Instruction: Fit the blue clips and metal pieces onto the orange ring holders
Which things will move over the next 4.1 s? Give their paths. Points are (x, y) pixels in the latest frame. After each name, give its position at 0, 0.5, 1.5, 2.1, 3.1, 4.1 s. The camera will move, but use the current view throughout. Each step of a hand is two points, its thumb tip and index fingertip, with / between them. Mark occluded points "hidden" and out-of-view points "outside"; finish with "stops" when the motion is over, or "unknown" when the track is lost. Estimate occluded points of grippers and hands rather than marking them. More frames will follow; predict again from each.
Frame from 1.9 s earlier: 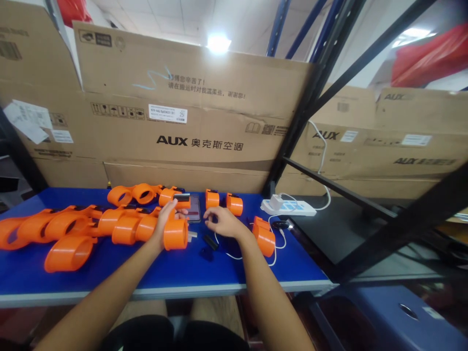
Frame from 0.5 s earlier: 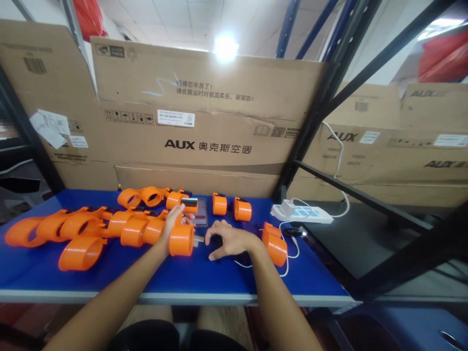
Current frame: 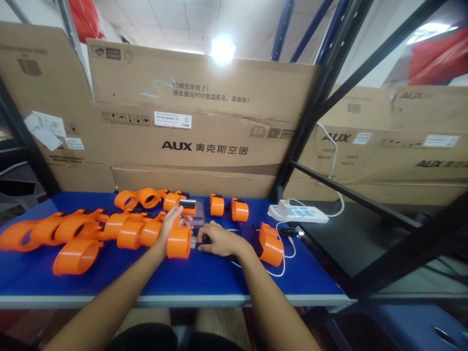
orange ring holder: (180, 234) (184, 235) (189, 241) stops
blue plastic clip plate: hidden (211, 210) (208, 210) (201, 211) stops
left hand: (184, 207)/(184, 212) (185, 207)/(190, 211) (194, 214)/(193, 211) (196, 218)/(194, 211) stops
right hand: (201, 249)/(202, 243) (207, 212)/(207, 204) (206, 208)/(199, 209) (202, 211)/(195, 215) (202, 212)/(200, 202) (198, 218)/(202, 216)

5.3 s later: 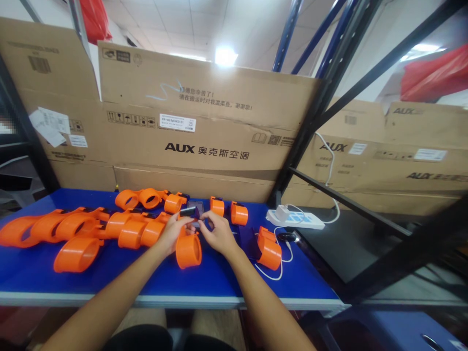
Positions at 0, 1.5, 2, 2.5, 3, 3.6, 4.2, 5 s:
orange ring holder: (189, 243) (189, 251) (186, 249) (184, 242) (184, 243) (184, 242) (185, 241) (199, 233)
blue plastic clip plate: (198, 214) (196, 218) (193, 216) (183, 210) stops
blue plastic clip plate: hidden hidden hidden (241, 248) (236, 236) (236, 235) (204, 213) (202, 214)
left hand: (194, 218)/(192, 215) (201, 222)/(205, 216) (196, 214)/(201, 212) (182, 204)/(196, 205) (184, 205)/(197, 207) (184, 204)/(197, 207) (184, 203)/(196, 200) (188, 209)/(186, 203)
right hand: (200, 222)/(200, 223) (201, 216)/(200, 212) (213, 212)/(211, 216) (244, 230)/(252, 228) (242, 225)/(245, 223) (242, 222)/(242, 222) (198, 212)/(195, 207) (202, 219)/(201, 210)

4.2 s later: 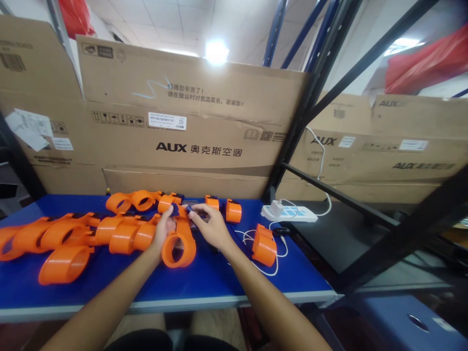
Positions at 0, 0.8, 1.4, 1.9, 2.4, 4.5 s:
orange ring holder: (179, 243) (192, 234) (191, 232) (178, 213) (177, 212) (192, 223)
blue plastic clip plate: (197, 214) (195, 214) (196, 214) (193, 224) (193, 224) (183, 224)
left hand: (177, 204)/(189, 200) (181, 209)/(179, 204) (179, 209)/(178, 201) (179, 214)/(174, 198) (184, 215)/(175, 200) (175, 207)/(185, 203)
right hand: (191, 213)/(188, 208) (195, 219)/(195, 210) (196, 218)/(198, 205) (187, 233)/(193, 209) (190, 230)/(193, 208) (200, 215)/(196, 207)

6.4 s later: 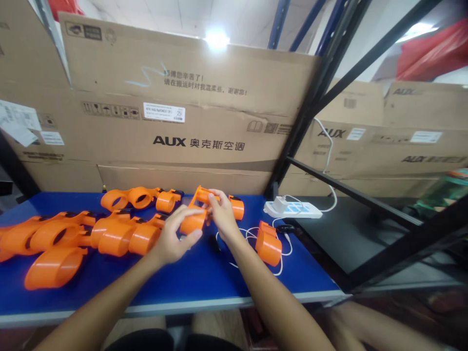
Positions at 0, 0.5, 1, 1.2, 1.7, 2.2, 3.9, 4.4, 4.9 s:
orange ring holder: (195, 216) (185, 230) (175, 231) (174, 232) (175, 233) (177, 236) (181, 241) (185, 244) (186, 241)
small metal strip: hidden hidden (192, 241) (192, 241) (198, 224) (203, 207) (203, 206) (199, 208) (193, 204)
left hand: (200, 228)/(202, 211) (186, 207)/(188, 209) (176, 206)/(176, 212) (177, 207)/(177, 214) (177, 206)/(177, 215) (179, 209)/(178, 211) (183, 211)/(181, 222) stops
right hand: (210, 193)/(209, 190) (197, 202)/(195, 197) (204, 237)/(204, 230) (202, 237)/(198, 232) (194, 241)/(192, 240) (210, 209)/(207, 211) (212, 205)/(207, 207) (207, 208)/(204, 207) (206, 210)/(202, 201)

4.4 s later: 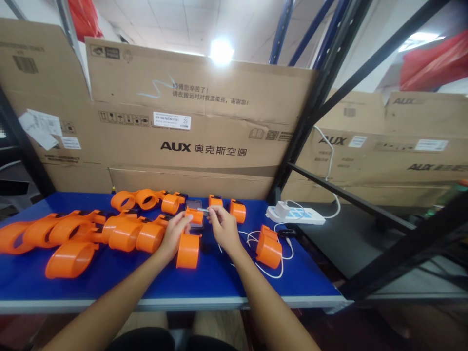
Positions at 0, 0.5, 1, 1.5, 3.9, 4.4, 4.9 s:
orange ring holder: (189, 243) (190, 240) (189, 241) (186, 241) (178, 240) (179, 239) (182, 239)
small metal strip: (203, 210) (197, 205) (194, 206) (189, 205) hidden hidden hidden
black plastic piece: (205, 245) (205, 245) (205, 245) (202, 240) (186, 206) stops
left hand: (192, 215)/(187, 223) (190, 212)/(188, 223) (190, 213)/(188, 221) (187, 211)/(182, 221) (180, 209)/(181, 225) (181, 209)/(180, 220) unknown
right hand: (210, 210)/(207, 209) (209, 211)/(205, 202) (205, 214)/(201, 207) (197, 241)/(201, 239) (207, 213)/(201, 206) (208, 214)/(198, 206) (208, 213)/(200, 202)

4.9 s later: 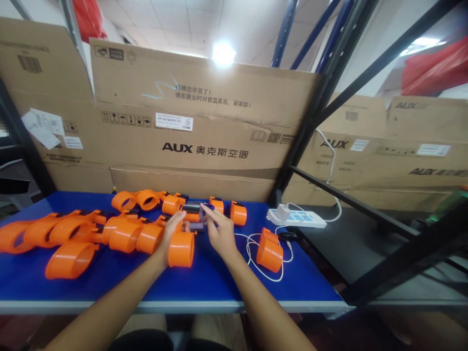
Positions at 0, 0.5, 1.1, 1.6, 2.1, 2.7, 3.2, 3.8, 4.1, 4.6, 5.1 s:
orange ring holder: (183, 241) (186, 240) (192, 244) (196, 246) (195, 246) (195, 246) (192, 246) (192, 256) (195, 255) (191, 252) (186, 246)
blue plastic clip plate: (208, 208) (208, 208) (203, 215) (204, 215) (202, 215) (202, 215) (201, 217) (200, 218) (197, 220) (194, 217) (185, 212)
right hand: (210, 215)/(201, 204) (208, 213)/(207, 201) (203, 220)/(198, 208) (203, 219)/(200, 211) (204, 222)/(199, 209) (205, 222)/(199, 208) (204, 224)/(197, 209) (207, 215)/(203, 203) (204, 215)/(202, 208) (207, 212)/(201, 210) (224, 258)/(229, 253)

